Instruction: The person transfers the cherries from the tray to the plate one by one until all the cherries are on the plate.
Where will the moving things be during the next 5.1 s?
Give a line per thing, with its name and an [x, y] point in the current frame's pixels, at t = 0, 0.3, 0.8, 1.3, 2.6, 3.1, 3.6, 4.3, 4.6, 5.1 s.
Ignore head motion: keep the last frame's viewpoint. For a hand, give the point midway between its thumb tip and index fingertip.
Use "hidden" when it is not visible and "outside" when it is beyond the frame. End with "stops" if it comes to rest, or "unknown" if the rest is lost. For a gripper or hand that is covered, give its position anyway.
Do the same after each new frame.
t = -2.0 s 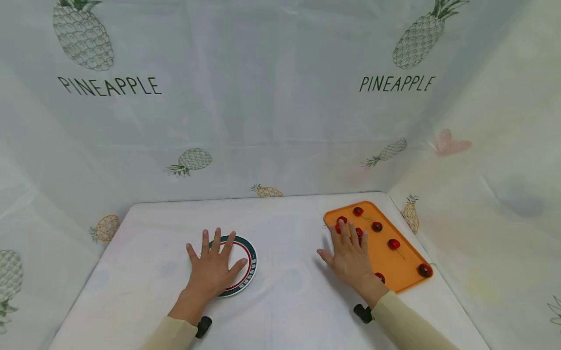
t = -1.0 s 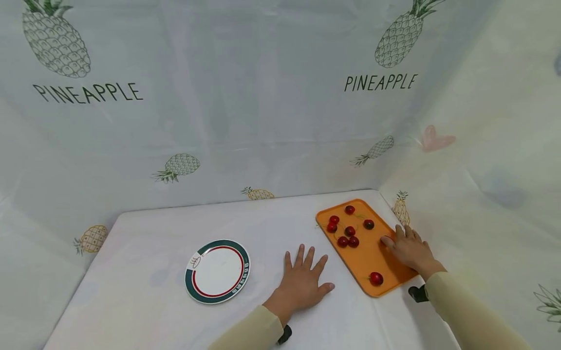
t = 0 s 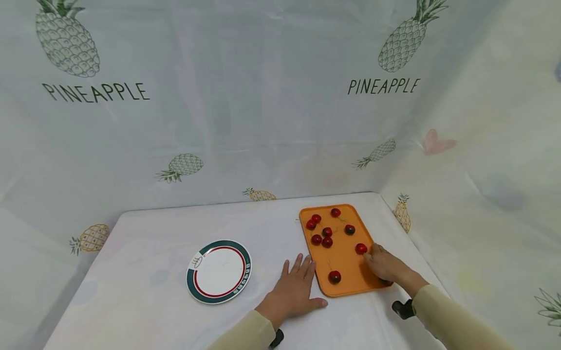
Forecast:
orange rectangular tray: [343, 249] [330, 249] [317, 251] [310, 255] [295, 262] [295, 262] [295, 262] [295, 262] [293, 262] [291, 263]
left hand: [324, 287] [312, 283] [294, 284] [286, 293] [269, 304] [220, 272] [186, 260] [191, 262] stops
right hand: [376, 252] [364, 258] [354, 255] [341, 255] [327, 262] [327, 262] unknown

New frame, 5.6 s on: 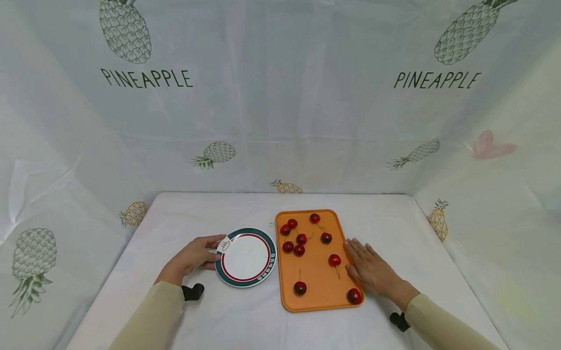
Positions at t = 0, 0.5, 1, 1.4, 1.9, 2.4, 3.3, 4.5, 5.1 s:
red cherry with stem: [354, 296] [354, 296] [354, 296] [354, 296] [354, 296] [354, 296] [354, 296] [316, 254] [278, 242]

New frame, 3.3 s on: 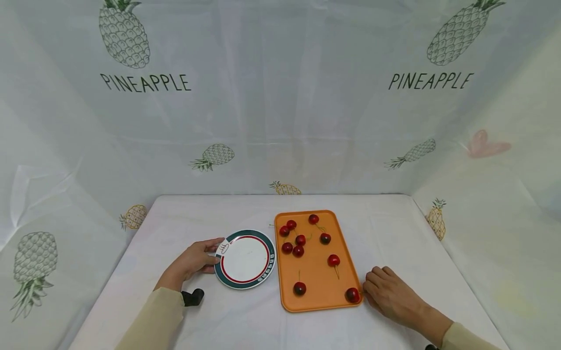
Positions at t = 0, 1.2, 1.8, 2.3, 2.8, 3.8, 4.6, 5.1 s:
red cherry with stem: [352, 295] [315, 254] [277, 243] [246, 250] [231, 257] [227, 255] stops
right hand: [369, 296] [332, 259] [293, 246] [261, 251] [244, 257] [238, 255] [269, 244] [294, 269]

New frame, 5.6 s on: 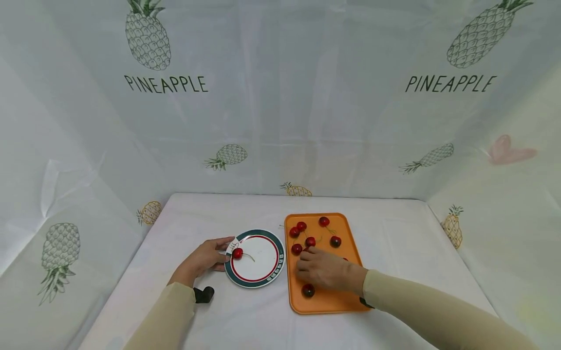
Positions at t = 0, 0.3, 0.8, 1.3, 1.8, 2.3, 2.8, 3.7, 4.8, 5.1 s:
red cherry with stem: [308, 291] [308, 291] [308, 289] [300, 283] [286, 263] [267, 257] [244, 264] [238, 264] stops
right hand: [307, 283] [314, 281] [323, 282] [317, 278] [305, 264] [286, 258] [263, 263] [255, 265] [263, 257] [275, 256]

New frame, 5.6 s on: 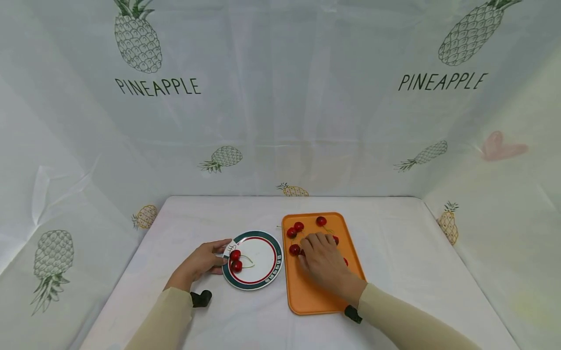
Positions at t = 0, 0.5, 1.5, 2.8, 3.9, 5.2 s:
red cherry with stem: [345, 262] [345, 262] [345, 262] [323, 253] [262, 236] [243, 245]
right hand: [303, 254] [343, 269] [359, 278] [342, 264] [277, 246] [255, 250]

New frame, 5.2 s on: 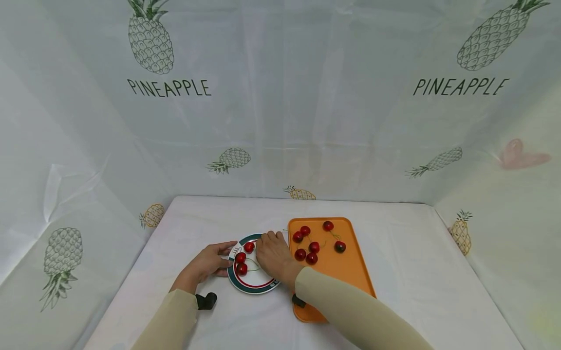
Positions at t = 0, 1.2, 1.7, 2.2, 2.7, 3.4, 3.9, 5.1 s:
red cherry with stem: [314, 247] [314, 247] [314, 247] [314, 247] [314, 247] [315, 244] [310, 238] [261, 241]
right hand: [261, 253] [282, 243] [309, 238] [331, 238] [333, 244] [329, 245] [323, 240] [271, 244]

